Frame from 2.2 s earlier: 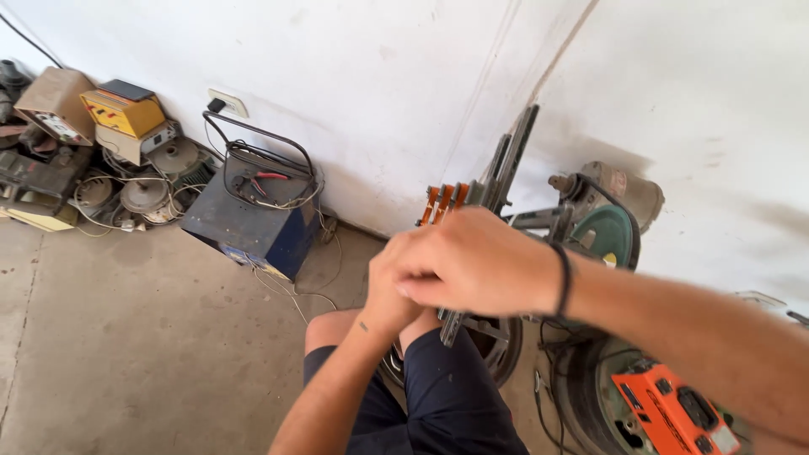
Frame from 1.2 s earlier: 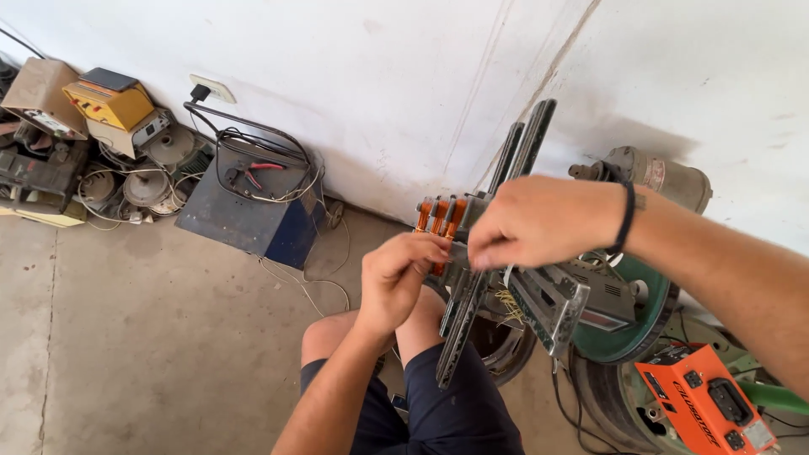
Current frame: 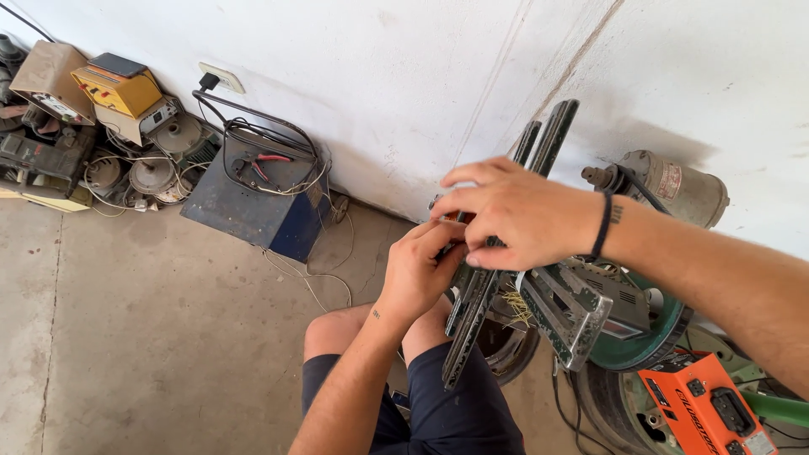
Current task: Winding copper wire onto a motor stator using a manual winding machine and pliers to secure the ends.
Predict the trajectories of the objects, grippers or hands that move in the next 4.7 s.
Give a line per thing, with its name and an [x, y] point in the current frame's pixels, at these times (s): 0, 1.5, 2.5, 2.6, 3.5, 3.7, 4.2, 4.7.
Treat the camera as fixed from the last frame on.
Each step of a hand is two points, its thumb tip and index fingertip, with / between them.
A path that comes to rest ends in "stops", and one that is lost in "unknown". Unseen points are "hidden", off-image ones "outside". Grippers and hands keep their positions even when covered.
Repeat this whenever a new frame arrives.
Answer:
left hand: [465, 246]/[468, 240] [471, 241]/[466, 233] [463, 242]/[462, 234] [464, 239]/[463, 237] [437, 250]/[453, 242] [416, 234]/[447, 231] [424, 244]/[435, 257] [416, 230]/[407, 237]
right hand: [465, 259]/[481, 256] [525, 217]/[514, 200] [484, 296]/[480, 301] [486, 296]/[482, 305] [506, 290]/[506, 300] [475, 330]/[473, 290] [472, 329]/[445, 314] [469, 331]/[442, 315]

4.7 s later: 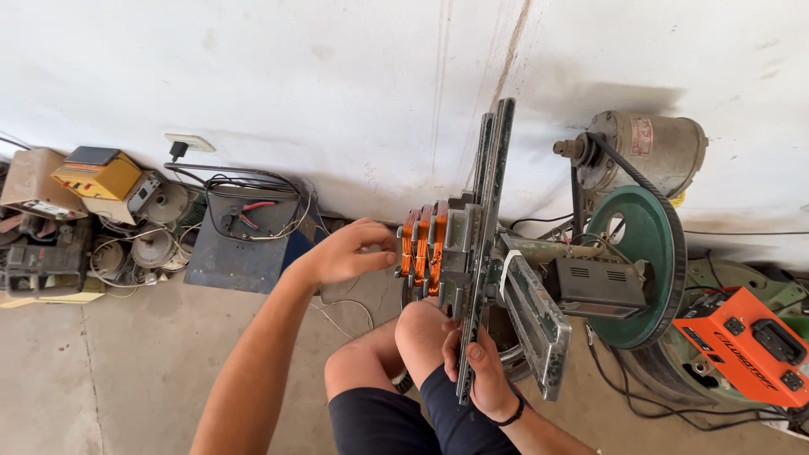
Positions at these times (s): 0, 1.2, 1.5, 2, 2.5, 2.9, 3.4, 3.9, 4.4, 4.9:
left hand: [394, 256]/[388, 264] [364, 319]/[367, 321] [339, 222]/[343, 217] [317, 291]/[335, 288] [385, 332]/[390, 328] [391, 236]/[396, 228] [386, 293]/[395, 296] [395, 283]/[396, 279] [383, 289]/[395, 277] [397, 269]/[393, 280]
right hand: [470, 344]/[443, 331] [462, 346]/[454, 317] [464, 350]/[453, 322] [467, 353]/[452, 327] [467, 353]/[455, 330] [468, 358]/[453, 339] [469, 360]/[451, 328] [468, 362]/[450, 330] stops

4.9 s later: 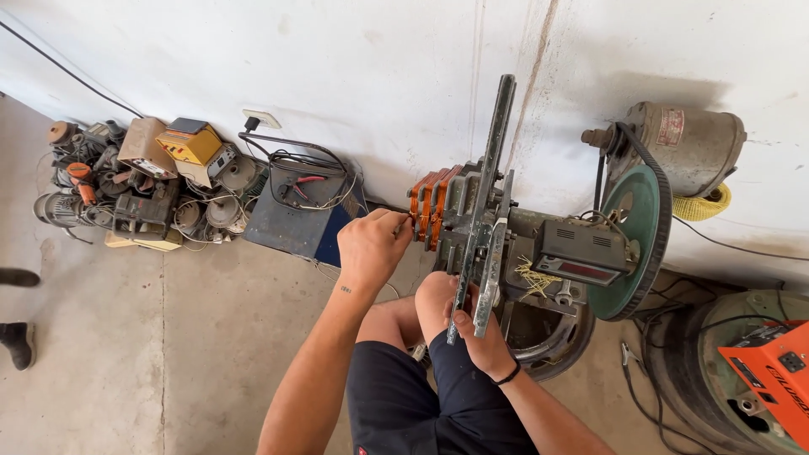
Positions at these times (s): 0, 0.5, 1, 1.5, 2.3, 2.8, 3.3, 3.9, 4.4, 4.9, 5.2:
steel wrench: [564, 296] [564, 296] [564, 296] [564, 296] [564, 296] [564, 296] [564, 296] [564, 296] [564, 296] [568, 293] [587, 307]
left hand: [404, 218]/[401, 229] [404, 220]/[404, 226] [408, 224]/[408, 220] [405, 221]/[406, 222] [403, 228]/[408, 222] [409, 226]/[406, 226] [408, 228]/[402, 233] [413, 233]/[408, 238] [403, 222]/[400, 228] [457, 300]/[459, 277] [484, 314]/[469, 278]
right hand: [455, 311]/[447, 282] [458, 315]/[447, 290] [458, 316]/[449, 292] [457, 316]/[449, 290] [458, 314]/[453, 290] [459, 315]/[454, 288] [459, 316]/[454, 290] [461, 315]/[456, 290] [474, 337]/[472, 315] [574, 293]/[553, 308] [598, 299]/[580, 316]

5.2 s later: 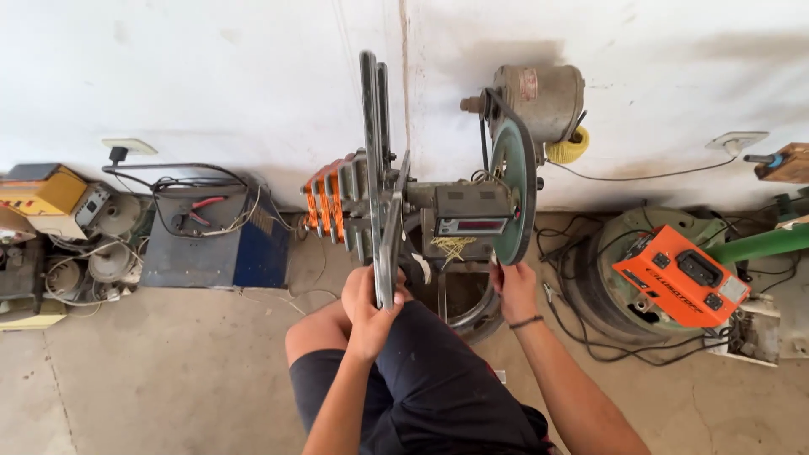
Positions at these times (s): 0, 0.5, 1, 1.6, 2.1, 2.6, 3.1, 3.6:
metal winding frame with copper coils: [370, 200] [378, 196] [378, 197] [387, 195] [386, 192] [379, 197] [377, 193] [379, 200]
steel wrench: [494, 259] [494, 339] [425, 258] [421, 270] [426, 258] [431, 248] [435, 238] [425, 326]
left hand: [403, 290]/[383, 260] [402, 271]/[383, 255] [401, 266]/[401, 252] [403, 258]/[403, 266] [398, 254]/[403, 254] [395, 265]/[393, 265] [382, 256]/[395, 264] [300, 229]/[321, 227]
right hand: [502, 249]/[492, 268] [525, 373]/[485, 362] [424, 272]/[417, 292] [416, 292]/[408, 293] [417, 280]/[419, 273] [442, 229]/[448, 244] [444, 252]/[429, 267] [428, 336]/[435, 349]

